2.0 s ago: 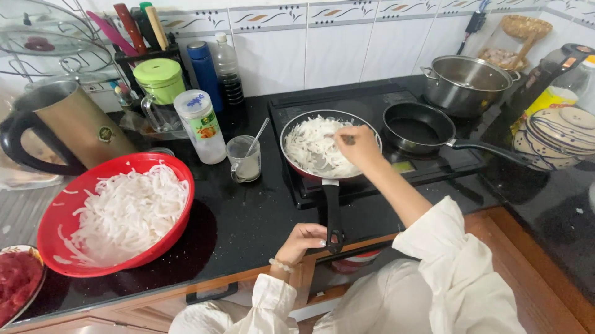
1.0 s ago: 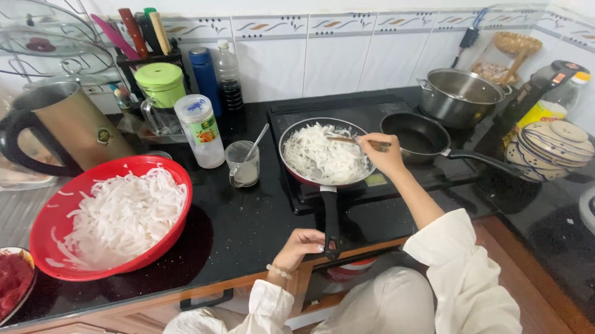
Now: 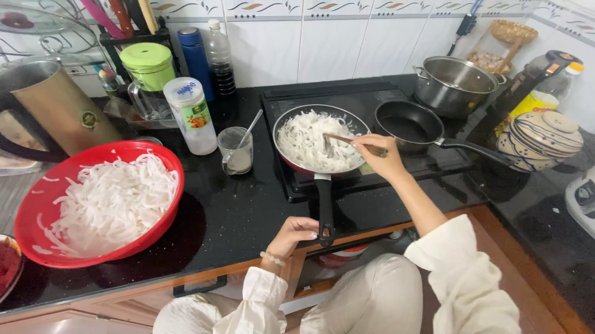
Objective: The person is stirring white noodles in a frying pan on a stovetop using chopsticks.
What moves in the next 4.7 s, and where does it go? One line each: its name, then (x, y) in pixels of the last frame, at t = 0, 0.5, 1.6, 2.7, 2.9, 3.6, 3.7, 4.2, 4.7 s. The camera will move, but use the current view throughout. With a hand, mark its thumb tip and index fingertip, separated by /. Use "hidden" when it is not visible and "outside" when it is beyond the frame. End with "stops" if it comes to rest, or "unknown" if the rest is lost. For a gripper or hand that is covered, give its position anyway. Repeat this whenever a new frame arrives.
pair of wooden chopsticks: (354, 143) (357, 151) (353, 145) (381, 165) (355, 164) (327, 165) stops
left hand: (317, 237)/(322, 227) (317, 237)/(323, 227) (314, 236)/(320, 227) (328, 214)/(336, 217) (310, 210)/(319, 217) (300, 215)/(304, 223) (298, 226)/(302, 234) outside outside
right hand: (357, 143)/(352, 142) (361, 156)/(353, 158) (355, 147)/(348, 145) (393, 168)/(384, 172) (363, 164)/(358, 166) (353, 187)/(329, 159) (357, 188)/(340, 156) (387, 282)/(395, 271) (390, 276)/(396, 266)

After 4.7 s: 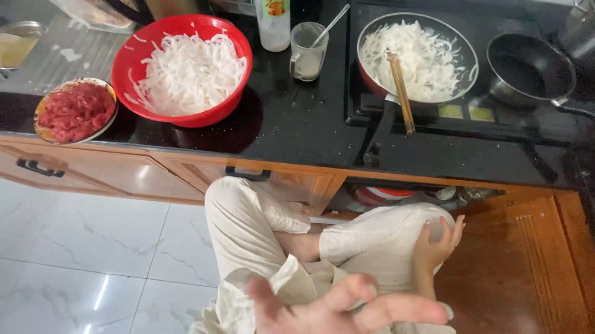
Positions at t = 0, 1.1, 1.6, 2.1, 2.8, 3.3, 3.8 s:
left hand: (259, 281)/(369, 291) (292, 270)/(401, 304) unknown
right hand: (427, 225)/(438, 218) (428, 221)/(437, 216) (431, 222)/(438, 218) (435, 225)/(441, 219) (412, 213)/(427, 205) (420, 205)/(427, 202) (431, 209)/(433, 207)

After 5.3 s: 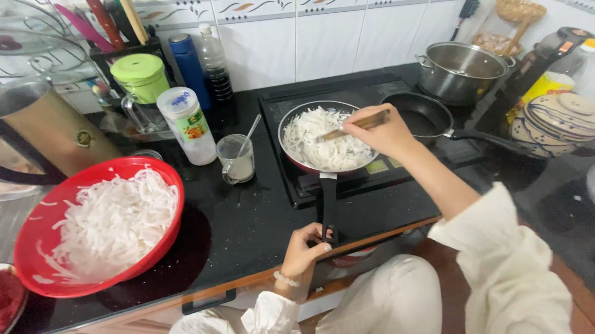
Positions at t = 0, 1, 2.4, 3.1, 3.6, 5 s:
pair of wooden chopsticks: (353, 127) (388, 149) (370, 137) (358, 124) (373, 146) (400, 132)
right hand: (346, 129)/(346, 125) (385, 152)/(383, 155) (369, 138)/(366, 137) (358, 122)/(356, 121) (367, 148)/(365, 146) (401, 129)/(398, 132)

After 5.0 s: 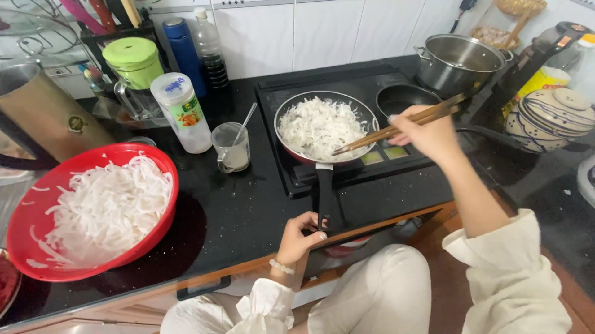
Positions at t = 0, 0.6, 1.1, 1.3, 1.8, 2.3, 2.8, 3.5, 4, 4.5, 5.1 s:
pair of wooden chopsticks: (397, 127) (381, 138) (379, 134) (386, 134) (384, 160) (381, 140) (405, 142) (350, 135) (345, 112) (374, 111) (345, 122)
left hand: (329, 236)/(323, 227) (331, 242)/(328, 231) (331, 239)/(327, 230) (332, 238)/(327, 231) (334, 218)/(339, 212) (319, 219)/(335, 215) (317, 220)/(333, 214) (317, 219)/(334, 215) (318, 220)/(333, 215) (317, 218)/(332, 215) (313, 220)/(329, 216)
right hand: (395, 122)/(393, 126) (378, 129)/(376, 133) (371, 134)/(370, 141) (382, 129)/(378, 133) (381, 157)/(376, 161) (382, 137)/(379, 138) (404, 140)/(401, 141) (349, 135)/(346, 133) (344, 108)/(343, 109) (373, 107)/(371, 110) (344, 119)/(340, 120)

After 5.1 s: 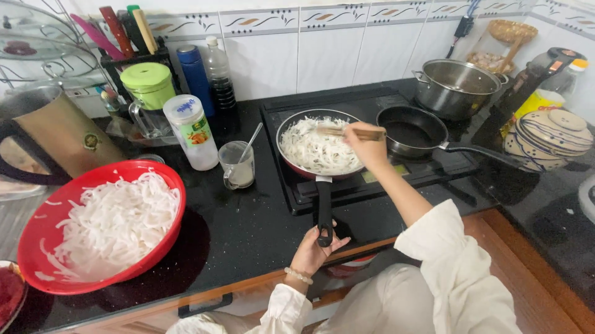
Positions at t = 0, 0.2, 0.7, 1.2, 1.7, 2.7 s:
pair of wooden chopsticks: (349, 133) (351, 134) (353, 158) (385, 167) (380, 170) (368, 175)
right hand: (348, 130)/(344, 130) (351, 131)/(349, 134) (355, 157)/(352, 156) (390, 162)/(387, 162) (379, 166)/(376, 168) (377, 188)/(385, 176)

